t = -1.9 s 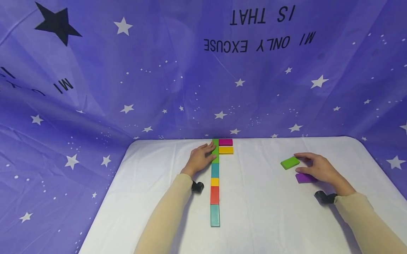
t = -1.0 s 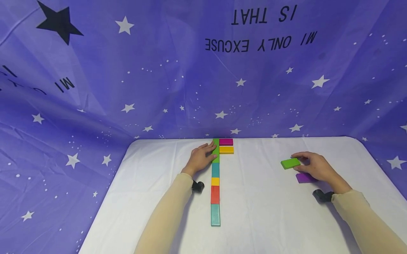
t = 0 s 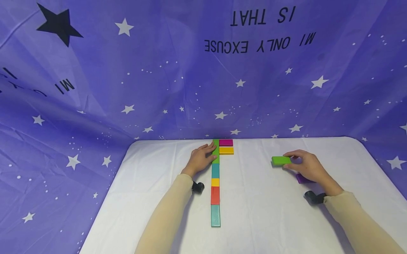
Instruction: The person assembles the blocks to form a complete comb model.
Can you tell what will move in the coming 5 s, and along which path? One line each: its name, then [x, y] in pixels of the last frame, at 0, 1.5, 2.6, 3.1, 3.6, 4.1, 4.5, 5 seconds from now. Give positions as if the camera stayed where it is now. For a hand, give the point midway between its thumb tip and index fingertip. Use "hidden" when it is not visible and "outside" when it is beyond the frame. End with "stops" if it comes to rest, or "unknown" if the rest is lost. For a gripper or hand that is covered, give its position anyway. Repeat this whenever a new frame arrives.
green rectangular block: [281, 161] [247, 162] [231, 162] [228, 161] stops
right hand: [285, 162] [249, 162] [232, 162] [230, 162] [229, 161] [229, 162] [231, 159] [250, 154]

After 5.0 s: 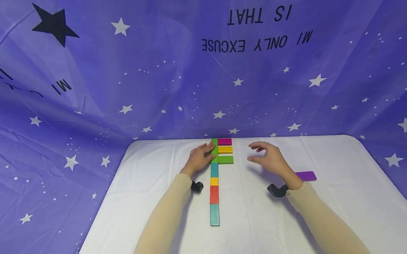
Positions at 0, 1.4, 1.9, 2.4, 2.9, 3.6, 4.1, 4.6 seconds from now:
purple rectangular block: [306, 176] [306, 176] [306, 176] [306, 176] [305, 176] [304, 176] [300, 173] [289, 171]
right hand: [248, 153] [305, 167] [308, 173] [307, 177] [308, 177] [308, 177] [304, 174] [292, 173]

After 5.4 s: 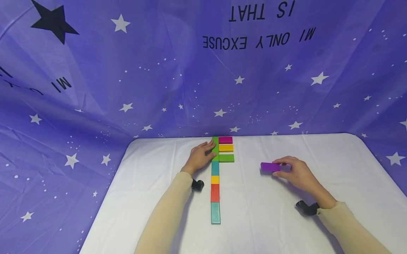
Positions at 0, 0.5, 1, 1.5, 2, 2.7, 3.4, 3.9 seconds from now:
purple rectangular block: [270, 167] [258, 166] [247, 167] [238, 168] [234, 169] [228, 171] stops
right hand: [273, 170] [261, 169] [249, 168] [240, 169] unknown

